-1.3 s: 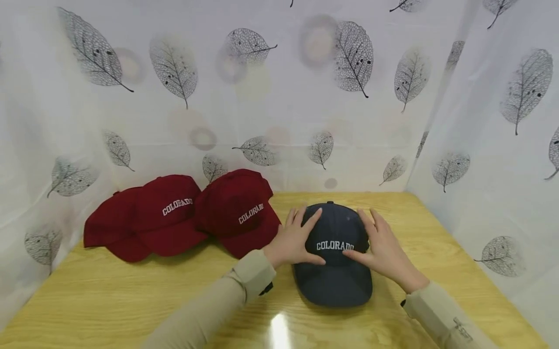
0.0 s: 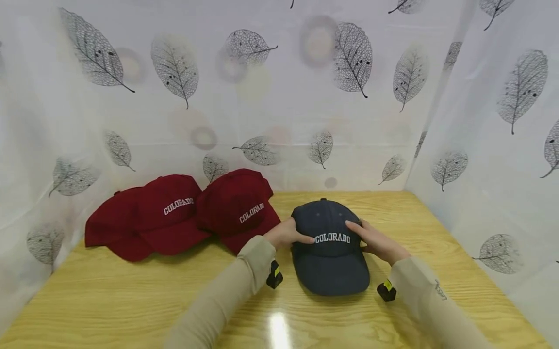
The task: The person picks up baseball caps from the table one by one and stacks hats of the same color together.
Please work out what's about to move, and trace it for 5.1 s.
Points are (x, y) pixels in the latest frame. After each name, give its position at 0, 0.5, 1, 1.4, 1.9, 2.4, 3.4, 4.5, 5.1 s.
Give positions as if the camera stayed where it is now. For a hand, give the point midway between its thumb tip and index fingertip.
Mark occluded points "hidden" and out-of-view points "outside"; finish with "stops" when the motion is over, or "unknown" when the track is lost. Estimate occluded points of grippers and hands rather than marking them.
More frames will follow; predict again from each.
navy Colorado baseball cap: (329, 245) (330, 242) (329, 242) (330, 241) (330, 241) (333, 232) (334, 222) stops
left hand: (310, 228) (316, 223) (309, 228) (311, 229) (303, 250) (308, 241) (298, 252) (248, 237) (256, 240)
right hand: (352, 220) (350, 219) (351, 224) (349, 223) (361, 248) (360, 244) (352, 233) (320, 229) (319, 232)

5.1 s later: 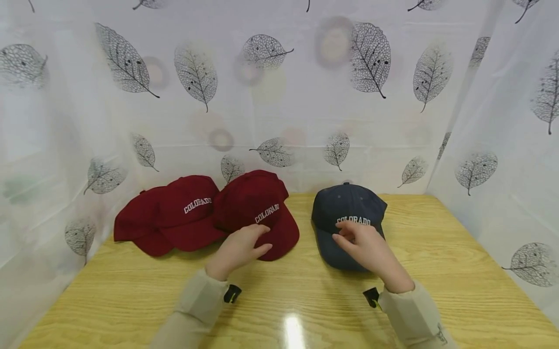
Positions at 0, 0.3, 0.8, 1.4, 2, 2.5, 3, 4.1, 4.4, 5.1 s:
red Colorado baseball cap: (256, 212) (256, 212) (256, 211) (253, 208) (253, 193) (262, 216) (265, 248) (268, 252) (269, 253) (288, 269)
left hand: (270, 240) (281, 245) (289, 245) (288, 244) (264, 206) (277, 243) (279, 282) (239, 211) (240, 206) (263, 213)
right hand: (333, 234) (332, 234) (327, 237) (326, 238) (326, 238) (326, 239) (324, 239) (317, 230) (312, 223) (309, 215)

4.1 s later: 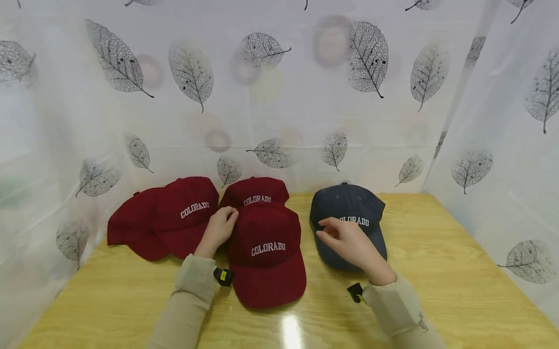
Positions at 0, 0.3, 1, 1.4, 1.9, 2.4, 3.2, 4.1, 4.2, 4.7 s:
red Colorado baseball cap: (266, 254) (268, 255) (288, 271) (288, 276) (285, 283) (281, 283) (274, 286) stops
left hand: (237, 213) (238, 208) (262, 215) (263, 220) (267, 224) (260, 226) (244, 238) (248, 231) (250, 230) (252, 215)
right hand: (317, 232) (311, 224) (308, 216) (314, 223) (309, 230) (308, 230) (307, 239) (308, 246) (308, 246) (307, 252)

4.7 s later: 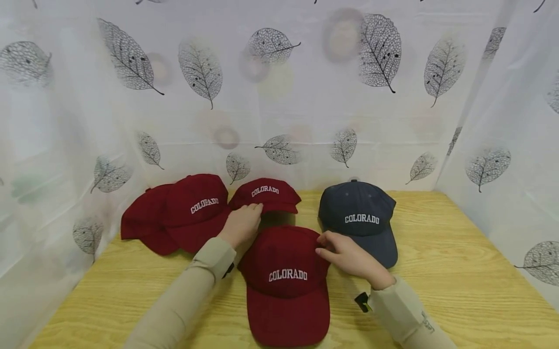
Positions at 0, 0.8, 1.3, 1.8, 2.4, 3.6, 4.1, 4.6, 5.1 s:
red Colorado baseball cap: (286, 283) (285, 283) (277, 262) (284, 269) (284, 269) hidden hidden hidden hidden
red Colorado baseball cap: (265, 198) (271, 178) (271, 181) (275, 207) (276, 237) (278, 254) (279, 261) (278, 274) (279, 276)
left hand: (261, 212) (248, 187) (241, 192) (261, 220) (282, 259) (242, 243) (247, 243) (250, 228) (254, 218)
right hand: (315, 250) (296, 304) (291, 281) (309, 252) (324, 238) (313, 248) (311, 261) (321, 232) (312, 228)

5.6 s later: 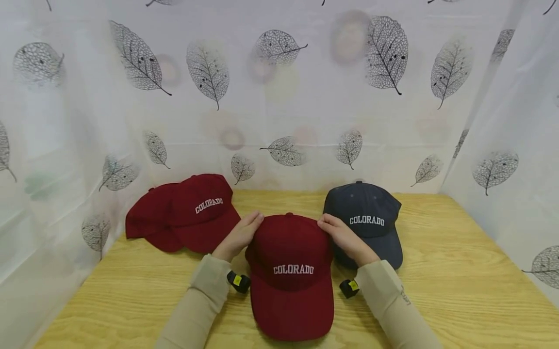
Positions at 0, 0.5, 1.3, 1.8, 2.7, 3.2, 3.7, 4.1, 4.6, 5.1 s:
red Colorado baseball cap: (291, 276) (295, 272) (291, 271) (288, 269) (287, 265) (286, 264) stops
left hand: (262, 220) (267, 222) (255, 232) (250, 231) (251, 272) (252, 257) (272, 246) (273, 247) (255, 252) (254, 252)
right hand: (318, 226) (324, 219) (320, 222) (323, 226) (319, 265) (317, 256) (298, 244) (298, 247) (310, 248) (313, 248)

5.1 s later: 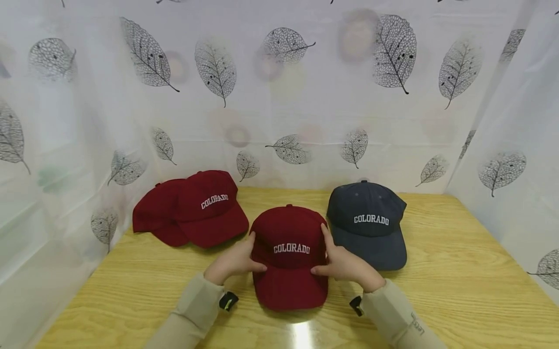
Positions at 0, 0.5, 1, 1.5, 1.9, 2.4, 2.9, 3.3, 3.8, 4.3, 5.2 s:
red Colorado baseball cap: (211, 208) (211, 208) (211, 208) (211, 208) (212, 207) (212, 205) (219, 196) (233, 182) (266, 191) (283, 203) (284, 236)
left hand: (259, 249) (257, 246) (232, 227) (223, 233) (221, 235) (222, 227) (213, 202) (204, 192) (209, 203) (259, 219) (277, 266)
right hand: (318, 246) (315, 246) (315, 246) (315, 246) (315, 246) (315, 246) (314, 253) (314, 254) (313, 255) (312, 260) (322, 274)

